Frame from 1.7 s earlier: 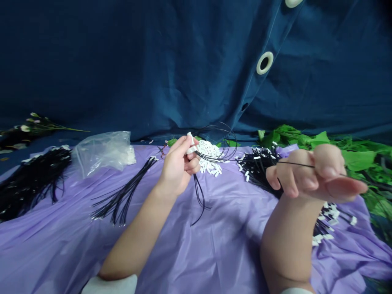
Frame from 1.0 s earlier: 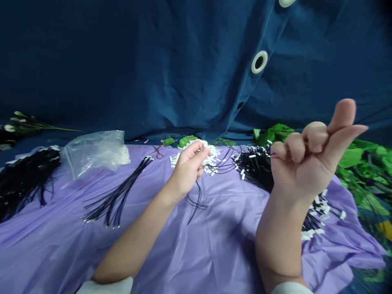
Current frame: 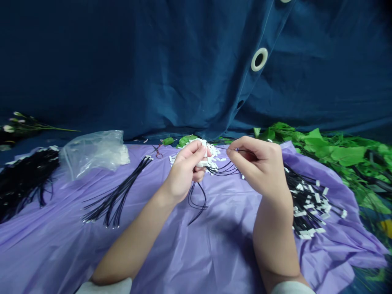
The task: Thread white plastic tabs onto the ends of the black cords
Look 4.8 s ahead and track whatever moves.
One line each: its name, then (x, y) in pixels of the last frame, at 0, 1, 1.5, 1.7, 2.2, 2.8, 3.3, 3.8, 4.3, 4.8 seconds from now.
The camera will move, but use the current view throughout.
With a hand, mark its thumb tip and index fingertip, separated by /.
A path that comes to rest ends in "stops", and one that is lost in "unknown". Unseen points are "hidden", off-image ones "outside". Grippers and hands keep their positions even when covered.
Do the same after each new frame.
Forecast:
black cord bundle with white tabs: (207, 170) (207, 170) (207, 171) (207, 172) (204, 172) (196, 153) (197, 156) (194, 161) (193, 160) (192, 164)
left hand: (210, 145)/(208, 157) (206, 144)/(206, 156) (208, 146)/(207, 158) (208, 147)/(206, 158) (206, 148)/(204, 159) (181, 132)/(185, 139) (183, 133)/(186, 143) (180, 131)/(182, 142) stops
right hand: (233, 153)/(231, 159) (232, 155)/(230, 160) (226, 149)/(224, 150) (222, 149)/(221, 149) (214, 149)/(212, 151) (205, 158)/(206, 159) (194, 166)/(196, 174) (183, 177)/(180, 179) (187, 174)/(186, 183) (237, 192)/(232, 206)

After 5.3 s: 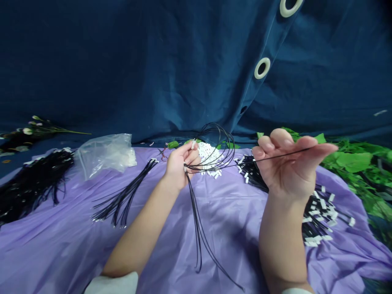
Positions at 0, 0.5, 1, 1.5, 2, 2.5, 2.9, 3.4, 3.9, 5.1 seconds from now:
black cord bundle with white tabs: (203, 168) (206, 173) (210, 184) (208, 188) (207, 189) (207, 190) (208, 188) (206, 188) (201, 173) (202, 165)
left hand: (193, 142)/(195, 149) (199, 143)/(201, 152) (213, 145)/(215, 150) (212, 145)/(214, 147) (213, 147)/(216, 150) (214, 147)/(216, 151) (216, 147)/(215, 156) (213, 147)/(214, 151) (197, 138)/(198, 142) (187, 135)/(188, 139)
right hand: (326, 147)/(308, 146) (332, 147)/(338, 143) (227, 156)/(226, 157) (229, 158)/(227, 159) (230, 158)/(229, 160) (231, 158)/(227, 162) (226, 159)/(222, 159) (220, 158)/(217, 159) (218, 157)/(216, 151) (282, 146)/(268, 142)

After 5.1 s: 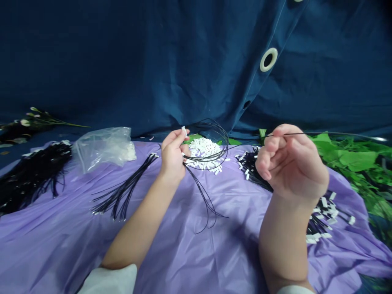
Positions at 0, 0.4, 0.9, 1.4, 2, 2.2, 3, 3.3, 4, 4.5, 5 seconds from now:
black cord bundle with white tabs: (202, 160) (209, 167) (209, 173) (209, 179) (210, 179) (210, 179) (209, 182) (206, 175) (199, 153) (197, 153) (196, 151)
left hand: (187, 129)/(188, 133) (200, 133)/(200, 138) (202, 135)/(202, 139) (207, 138)/(207, 142) (208, 139)/(208, 141) (209, 139)/(209, 140) (207, 140)/(209, 143) (201, 136)/(203, 140) (181, 133)/(186, 134) (181, 134)/(184, 135) (182, 135)/(184, 137)
right hand: (291, 141)/(276, 137) (299, 127)/(295, 122) (237, 146)/(237, 151) (224, 152)/(223, 159) (225, 153)/(225, 161) (224, 152)/(224, 160) (219, 150)/(212, 146) (216, 149)/(211, 145) (195, 179)/(196, 186) (191, 179)/(189, 183) (191, 186)/(190, 183)

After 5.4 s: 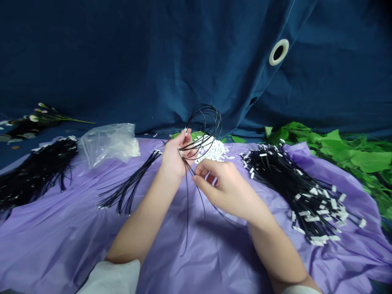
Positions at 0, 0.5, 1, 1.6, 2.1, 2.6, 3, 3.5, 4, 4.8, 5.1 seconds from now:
black cord bundle with white tabs: (201, 148) (206, 151) (203, 150) (213, 167) (212, 176) (212, 177) (212, 178) (212, 179) (211, 180) (209, 155) (206, 152)
left hand: (186, 131)/(191, 131) (191, 132)/(196, 133) (188, 132)/(191, 134) (202, 132)/(204, 137) (207, 133)/(210, 137) (208, 133)/(212, 135) (211, 134)/(214, 138) (213, 137)/(217, 139) (212, 135)/(216, 141) (191, 129)/(194, 133) (185, 126)/(189, 130)
right hand: (198, 179)/(197, 183) (209, 161)/(208, 168) (269, 180)/(256, 189) (249, 150)/(246, 137) (232, 149)/(226, 153) (231, 150)/(225, 152) (224, 150)/(222, 150) (225, 147)/(223, 150) (224, 147)/(221, 150) (208, 175)/(207, 172) (206, 173)/(207, 175)

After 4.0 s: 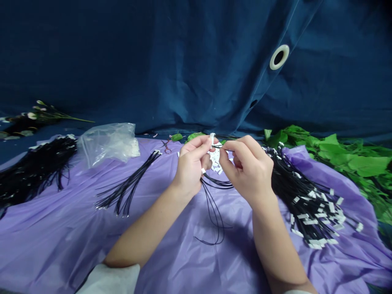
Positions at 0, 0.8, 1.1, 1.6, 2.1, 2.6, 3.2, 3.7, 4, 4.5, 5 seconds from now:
black cord bundle with white tabs: (213, 181) (210, 157) (208, 154) (205, 152) (213, 161) (219, 166) (219, 175) (218, 177) (218, 177) (218, 180) (215, 181)
left hand: (214, 137)/(218, 143) (192, 130)/(195, 134) (187, 128)/(190, 131) (182, 123)/(185, 126) (195, 130)/(198, 133) (201, 133)/(204, 136) (209, 136)/(211, 139) (208, 135)/(210, 140) (209, 135)/(210, 139) (212, 136)/(214, 141) (211, 136)/(213, 144)
right hand: (226, 149)/(223, 152) (209, 177)/(209, 174) (207, 174)/(208, 177) (216, 169)/(212, 167) (248, 139)/(245, 140) (310, 122)/(307, 119) (234, 152)/(232, 155) (235, 155)/(233, 157) (235, 154)/(231, 155) (229, 151)/(226, 151) (221, 149)/(221, 152)

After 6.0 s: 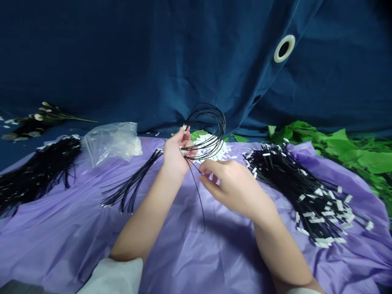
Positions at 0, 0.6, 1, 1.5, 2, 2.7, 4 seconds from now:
black cord bundle with white tabs: (203, 147) (186, 139) (200, 145) (214, 168) (217, 173) (217, 175) (217, 178)
left hand: (183, 128)/(190, 128) (172, 127)/(174, 126) (180, 128)/(184, 129) (201, 130)/(206, 134) (205, 132)/(210, 136) (210, 133)/(214, 138) (213, 135)/(216, 140)
right hand: (203, 177)/(201, 174) (279, 200)/(272, 203) (315, 182)/(307, 182) (226, 150)/(221, 140) (230, 150)/(220, 151) stops

